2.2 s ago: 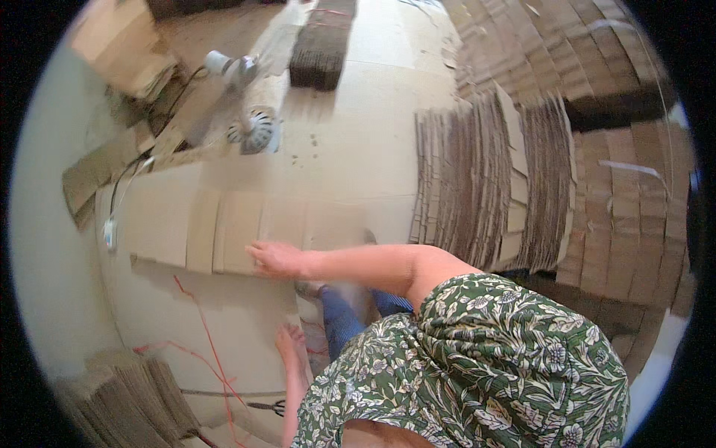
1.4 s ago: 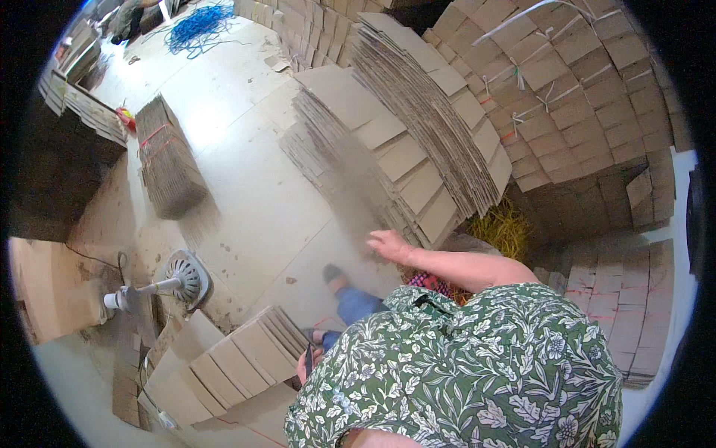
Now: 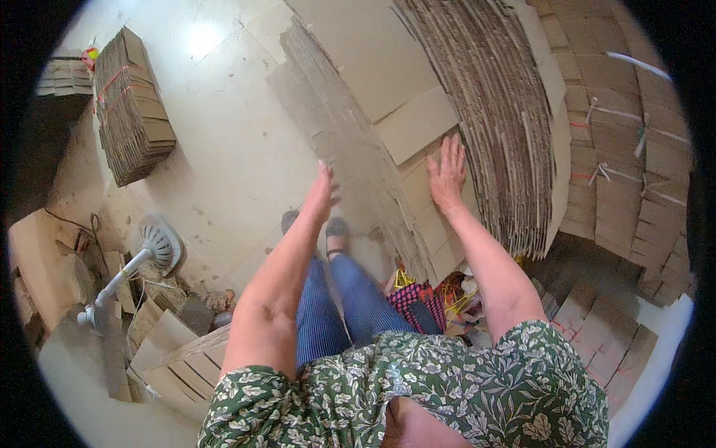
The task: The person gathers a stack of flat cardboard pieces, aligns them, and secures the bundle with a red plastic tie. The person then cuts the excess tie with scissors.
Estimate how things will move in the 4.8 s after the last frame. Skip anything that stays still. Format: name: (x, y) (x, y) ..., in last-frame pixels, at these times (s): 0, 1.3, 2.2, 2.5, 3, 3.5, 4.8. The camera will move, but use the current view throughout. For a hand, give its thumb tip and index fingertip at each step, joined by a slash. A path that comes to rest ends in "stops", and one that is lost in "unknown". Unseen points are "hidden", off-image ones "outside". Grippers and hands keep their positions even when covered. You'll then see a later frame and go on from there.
thick stack of flat cardboard pieces: (375, 140) (379, 157) (371, 163) (380, 157) (385, 166) (340, 153) (215, 418)
left hand: (321, 163)/(329, 170) (326, 158)/(341, 163) (318, 176)/(329, 178) (318, 174)/(329, 176) (337, 185)/(353, 188) (306, 207)/(327, 203) outside/(249, 440)
right hand: (426, 159)/(447, 136) (424, 200)/(442, 172) (420, 215)/(437, 185) (429, 214)/(447, 185) (447, 224)/(452, 205) (455, 247)/(460, 213) outside/(199, 447)

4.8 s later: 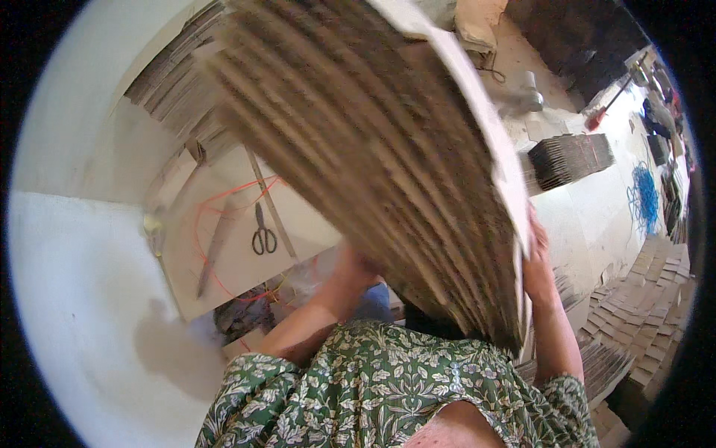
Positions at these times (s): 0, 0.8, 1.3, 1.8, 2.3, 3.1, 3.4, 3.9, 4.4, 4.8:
thick stack of flat cardboard pieces: (386, 162) (316, 205) (344, 197) (343, 196) (346, 191) (353, 185) (351, 184) (333, 187) (333, 193) (348, 184)
thin stack of flat cardboard pieces: (430, 152) (430, 152) (430, 152) (430, 152) (430, 152) (425, 141) (441, 139) (416, 108) stops
left hand: (360, 226)/(377, 216) (275, 218)/(289, 220) (306, 204)/(307, 212) (295, 206)/(287, 212) (377, 175)/(373, 160) (383, 177)/(376, 161) (382, 178)/(376, 161) (384, 175)/(379, 156) (286, 233)/(294, 237) (298, 211)/(317, 210)
right hand: (520, 227)/(515, 200) (339, 187)/(352, 177) (375, 186)/(391, 177) (366, 188)/(384, 180) (395, 190)/(406, 181) (468, 195)/(473, 206) (484, 196)/(490, 205) (439, 182)/(449, 169) (383, 171)/(389, 167) (398, 158)/(396, 170)

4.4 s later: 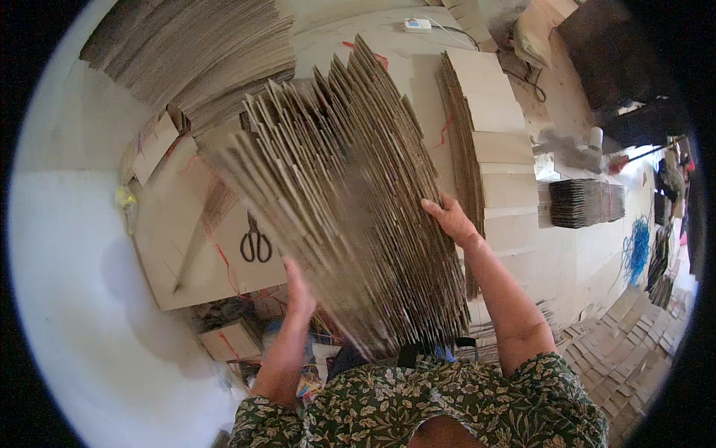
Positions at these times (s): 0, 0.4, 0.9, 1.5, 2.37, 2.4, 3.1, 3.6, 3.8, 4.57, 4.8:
thick stack of flat cardboard pieces: (352, 213) (370, 201) (363, 150) (387, 99) (557, 130) (557, 136) (351, 215) (386, 222) (368, 214) (365, 203) (365, 200)
left hand: (286, 257)/(292, 252) (303, 229)/(325, 224) (300, 261)/(327, 239) (326, 242)/(330, 223) (389, 263)/(383, 213) (385, 263)/(384, 214) (301, 231)/(303, 235) (349, 241)/(330, 237) (330, 245)/(310, 241) (314, 198)/(298, 198) (319, 201)/(302, 202)
right hand: (422, 201)/(425, 191) (441, 184)/(428, 190) (515, 201)/(467, 194) (502, 214)/(484, 200) (562, 215)/(538, 193) (565, 216)/(541, 194) (391, 205)/(406, 199) (431, 233)/(434, 227) (423, 229)/(428, 219) (404, 182)/(417, 161) (408, 185)/(414, 170)

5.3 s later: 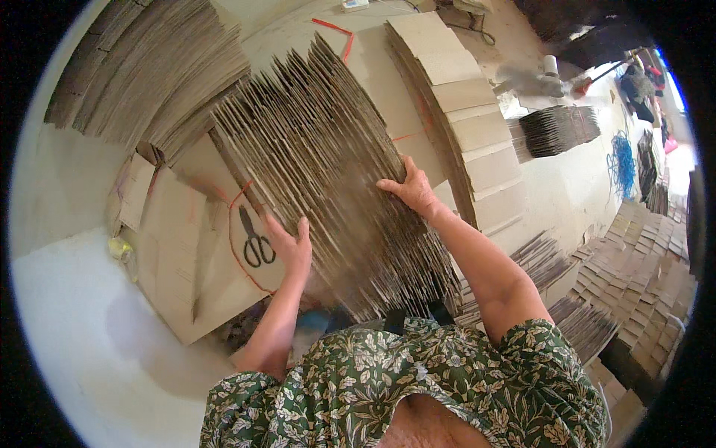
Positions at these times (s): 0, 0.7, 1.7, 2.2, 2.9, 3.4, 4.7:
thick stack of flat cardboard pieces: (338, 185) (326, 187) (321, 192) (323, 191) stops
left hand: (305, 216)/(274, 210) (367, 160)/(357, 134) (365, 157)/(358, 133) (364, 158)/(354, 130) (370, 156)/(358, 129) (372, 155)/(356, 125) (377, 156)/(352, 126)
right hand: (379, 184)/(398, 159) (390, 165)/(393, 160) (404, 177)/(402, 169) (387, 183)/(394, 164) (415, 188)/(413, 159) (398, 197)/(412, 163) (403, 169)/(408, 135)

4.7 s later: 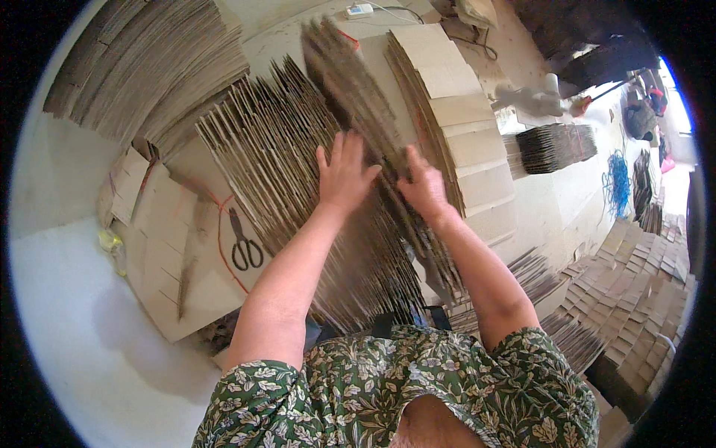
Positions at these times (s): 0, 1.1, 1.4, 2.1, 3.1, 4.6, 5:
thick stack of flat cardboard pieces: (327, 196) (325, 196) (338, 200) (349, 191) (346, 189) (329, 190) (329, 189)
left hand: (378, 165)/(355, 135) (290, 197)/(263, 177) (289, 215)/(274, 217) (312, 206)/(290, 204) (389, 201)/(365, 163) (252, 151)/(246, 131) (259, 143)/(247, 128)
right hand: (403, 180)/(409, 147) (382, 202)/(387, 169) (388, 193)/(395, 164) (385, 189)/(413, 158) (388, 175)/(404, 160) (382, 181)/(405, 163) (383, 181)/(405, 162)

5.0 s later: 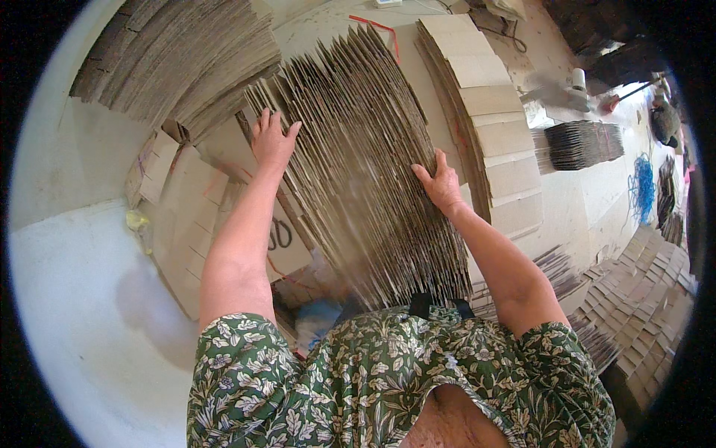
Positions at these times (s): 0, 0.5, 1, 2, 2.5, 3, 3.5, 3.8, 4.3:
left hand: (289, 127)/(277, 112) (288, 127)/(286, 105) (301, 120)/(289, 95) (322, 104)/(309, 86) (323, 105)/(326, 80) (341, 96)/(333, 71) (356, 93)/(334, 71) (355, 91)/(357, 65) (366, 90)/(349, 63)

